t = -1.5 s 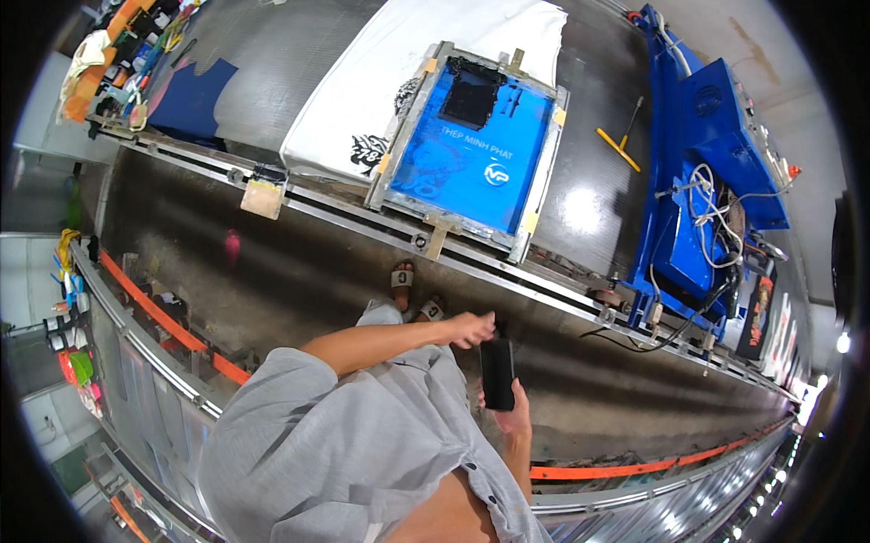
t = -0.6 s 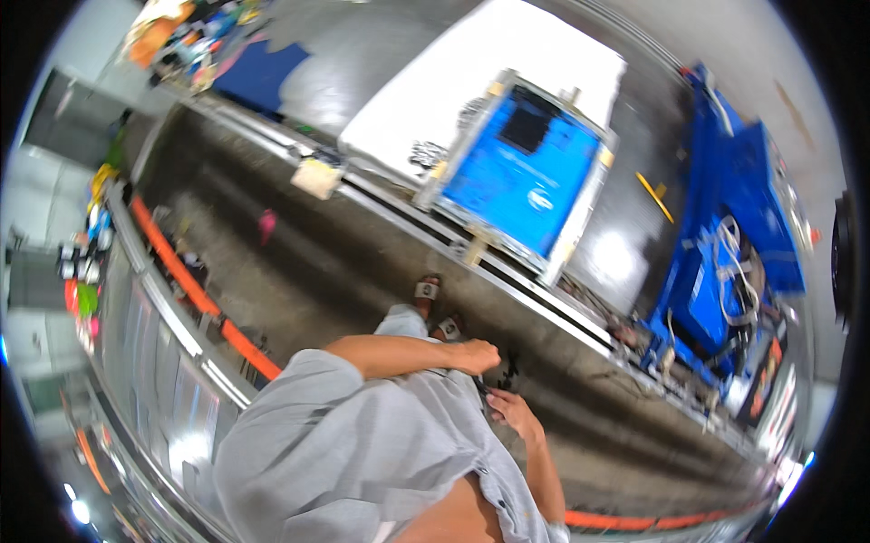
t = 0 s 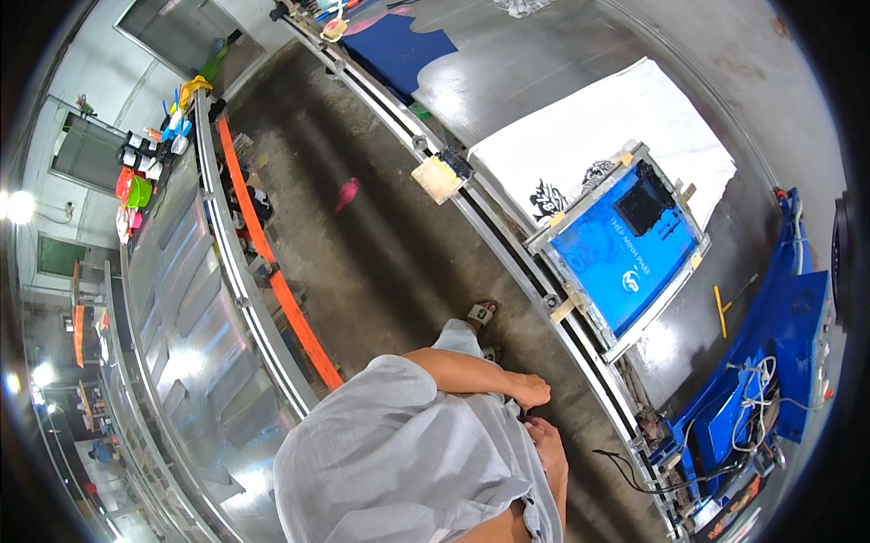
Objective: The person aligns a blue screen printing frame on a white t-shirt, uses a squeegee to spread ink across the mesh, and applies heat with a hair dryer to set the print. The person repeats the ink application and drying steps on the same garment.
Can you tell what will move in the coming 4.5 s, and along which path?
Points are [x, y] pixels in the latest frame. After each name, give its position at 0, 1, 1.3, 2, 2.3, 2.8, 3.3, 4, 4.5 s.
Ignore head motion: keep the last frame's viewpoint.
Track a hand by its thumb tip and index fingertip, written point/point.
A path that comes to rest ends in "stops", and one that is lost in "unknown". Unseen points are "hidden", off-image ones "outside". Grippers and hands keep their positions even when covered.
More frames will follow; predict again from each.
black corded hair dryer: [727, 468] [727, 468] [727, 468] [735, 474] [669, 521] [428, 296] [339, 175] [323, 170] [306, 241]
left hand: [526, 406]/[531, 402] [499, 378]/[497, 374] [469, 332]/[469, 331] [451, 359]/[446, 357] [391, 341]/[390, 341] [374, 235]/[379, 236] [309, 174]/[312, 179] [326, 116]/[330, 119] [314, 136]/[318, 140]
right hand: [524, 421]/[521, 418] [494, 390]/[499, 388] [557, 406]/[560, 398] [719, 487]/[714, 492] [650, 514]/[642, 515] [405, 331]/[423, 317] [341, 202]/[358, 187] [316, 184]/[327, 183] [298, 254]/[301, 257]

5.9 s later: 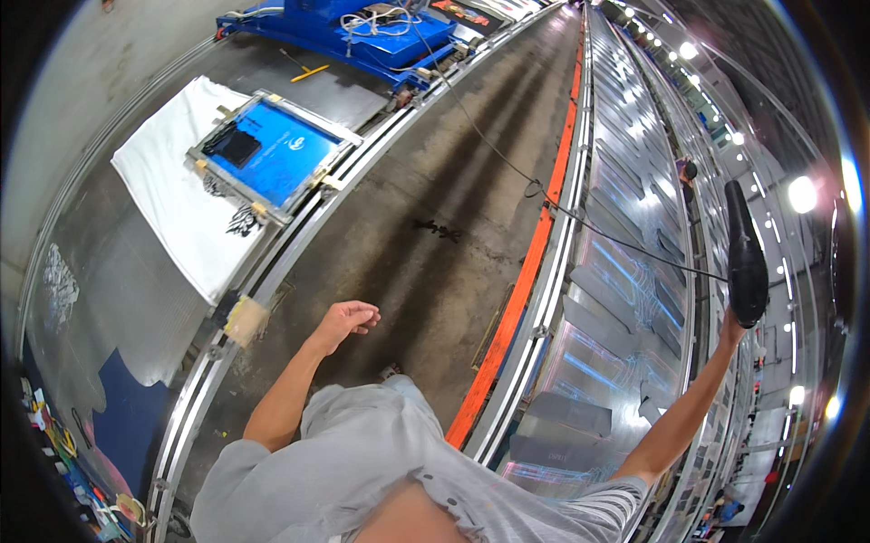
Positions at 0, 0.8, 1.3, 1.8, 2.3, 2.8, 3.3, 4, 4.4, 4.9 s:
black corded hair dryer: [746, 265] [721, 222] [699, 190] [434, 273] [403, 303] [364, 279] [287, 314] [151, 376] [152, 382] [142, 382]
wooden squeegee with inky blade: [241, 318] [241, 318] [241, 318] [241, 318] [242, 258] [225, 182] stops
left hand: [371, 313]/[378, 310] [511, 128]/[504, 139] [433, 165]/[426, 163] [282, 324]/[285, 316] [257, 272]/[254, 263] [226, 193]/[226, 188] [171, 223]/[175, 225] [159, 412]/[138, 416] [162, 416]/[140, 420] unknown
right hand: [732, 307]/[738, 295] [665, 249]/[672, 241] [603, 235]/[608, 223] [439, 313]/[431, 295] [397, 351]/[390, 329] [354, 327]/[353, 310] [297, 362]/[287, 348] [168, 406]/[166, 397] [165, 409]/[164, 404] [153, 407]/[151, 401]

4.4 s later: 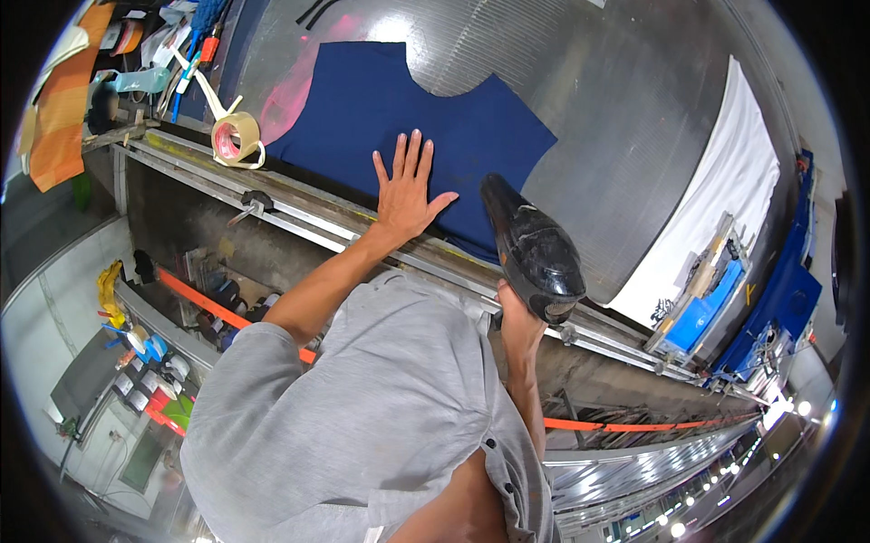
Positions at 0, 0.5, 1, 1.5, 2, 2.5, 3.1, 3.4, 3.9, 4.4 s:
black corded hair dryer: [536, 251] [538, 241] [529, 251] [525, 258] [533, 252] [525, 251] [561, 249] [562, 249] [548, 237] [538, 217]
right hand: [506, 284]/[510, 275] [510, 274]/[513, 260] [501, 286]/[511, 265] [495, 292]/[514, 267] [497, 282]/[521, 257] [489, 280]/[516, 254] [527, 282]/[533, 270] [530, 279]/[535, 269] [519, 269]/[523, 261] [509, 258]/[516, 249]

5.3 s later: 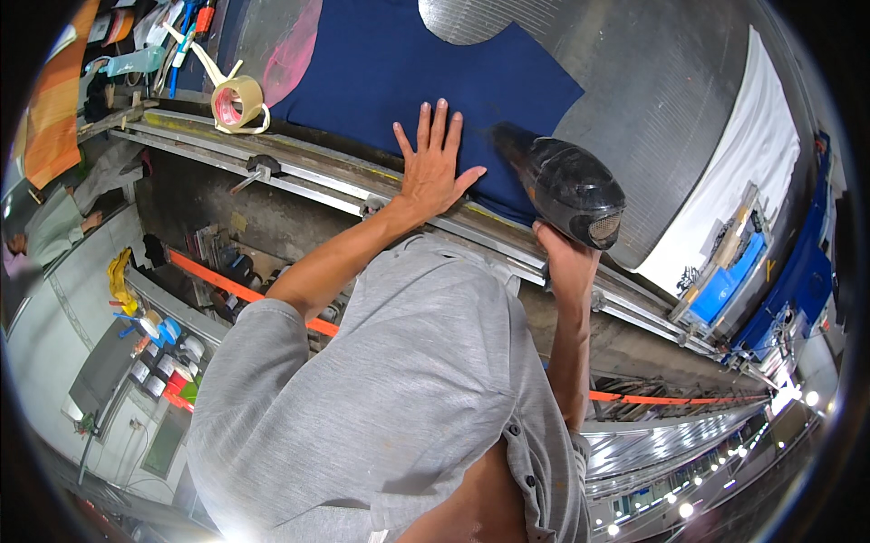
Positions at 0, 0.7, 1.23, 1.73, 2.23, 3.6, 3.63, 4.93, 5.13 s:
black corded hair dryer: [565, 181] [583, 168] [564, 171] [609, 315] [712, 352] [739, 327] stops
wooden squeegee with inky blade: [727, 251] [727, 251] [727, 251] [727, 251] [727, 251] [751, 237] [751, 238] [761, 237] [781, 273]
left hand: [483, 172]/[461, 116] [498, 176]/[489, 123] [475, 160]/[448, 105] [440, 116]/[405, 81] [678, 201]/[667, 186] [736, 227]/[727, 215] [735, 228]/[727, 216] [746, 222]/[740, 210] [760, 255]/[761, 237]
right hand: [543, 222]/[550, 214] [551, 205]/[561, 197] [531, 209]/[539, 201] [583, 334]/[594, 319] [697, 360]/[705, 360] [734, 314]/[734, 312] [734, 311]/[733, 309] [731, 279]/[730, 289] [729, 289]/[728, 292]

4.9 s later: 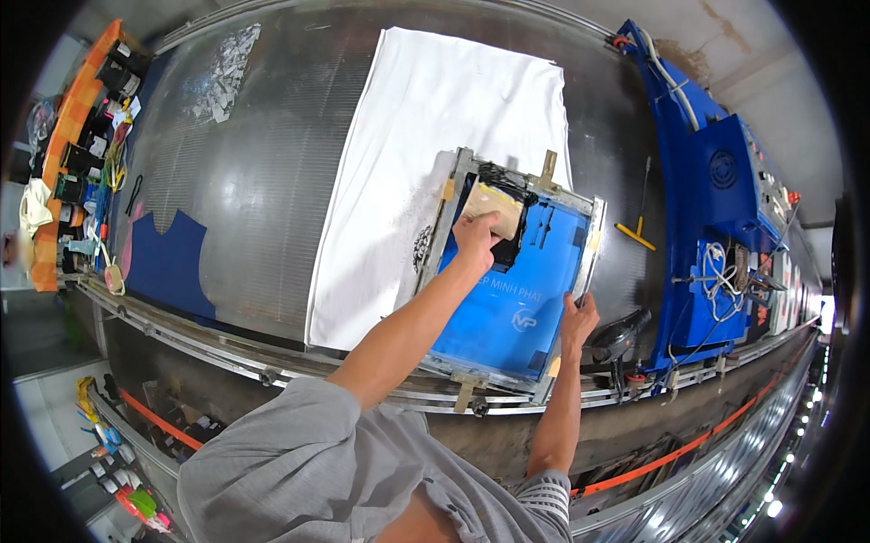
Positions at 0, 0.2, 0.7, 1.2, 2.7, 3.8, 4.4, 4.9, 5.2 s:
wooden squeegee with inky blade: [495, 208] [513, 214] [319, 268] [156, 256] [163, 288] [173, 301] [173, 263] [173, 257] [172, 294]
blue screen printing frame: [507, 281] [507, 285] [442, 254] [246, 225] [185, 242] [173, 243] [167, 247] stops
left hand: [497, 212]/[488, 207] [506, 230]/[501, 209] [319, 248]/[333, 231] [159, 248]/[171, 237] [172, 292]/[174, 284] [176, 303]/[180, 301] [177, 264]/[178, 265] [174, 258]/[176, 261] [172, 295]/[176, 290]
right hand: [568, 293]/[579, 305] [571, 307]/[579, 311] [536, 284]/[542, 291] [316, 217]/[340, 214] [221, 236]/[237, 229] [205, 237]/[221, 222] [192, 274]/[186, 262] [190, 268]/[185, 256] [186, 309]/[181, 294]

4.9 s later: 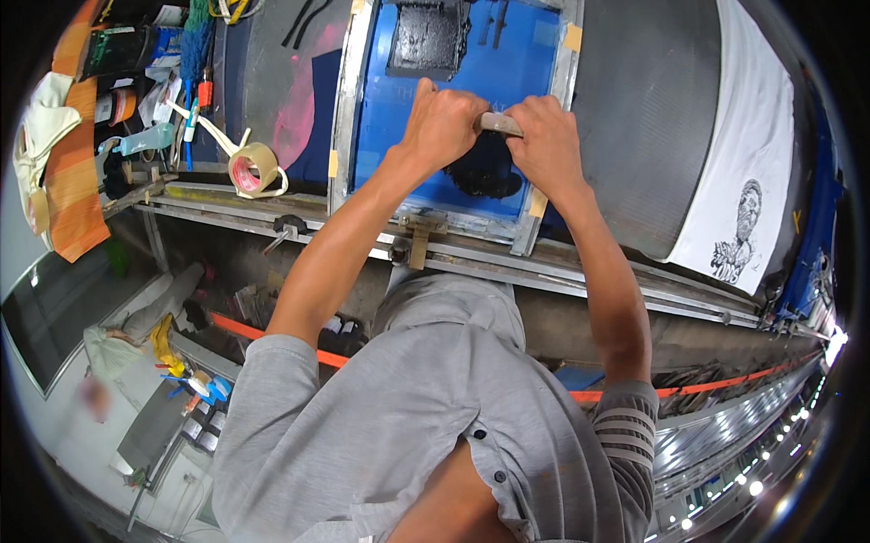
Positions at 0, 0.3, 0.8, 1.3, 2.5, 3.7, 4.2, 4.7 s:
black corded hair dryer: [779, 306] [779, 306] [779, 306] [779, 306] [779, 306] [755, 322] [600, 406] [539, 315]
wooden squeegee with inky blade: [495, 126] [479, 188] [489, 165] [477, 205] [666, 263] [687, 279] stops
blue screen printing frame: [453, 106] [453, 106] [457, 101] [453, 101] [679, 192] stops
left hand: [469, 125]/[476, 131] [457, 187]/[474, 179] [458, 161]/[476, 156] [447, 216]/[469, 197] [648, 279]/[669, 264] [598, 336]/[598, 330] [501, 334]/[495, 324] [422, 277]/[418, 266]
right hand: [515, 146]/[512, 126] [493, 209]/[493, 186] [534, 151]/[561, 129] [539, 150]/[565, 130] [699, 216]/[709, 213] [748, 330]/[748, 324] [596, 402]/[599, 377] [524, 330]/[519, 313]

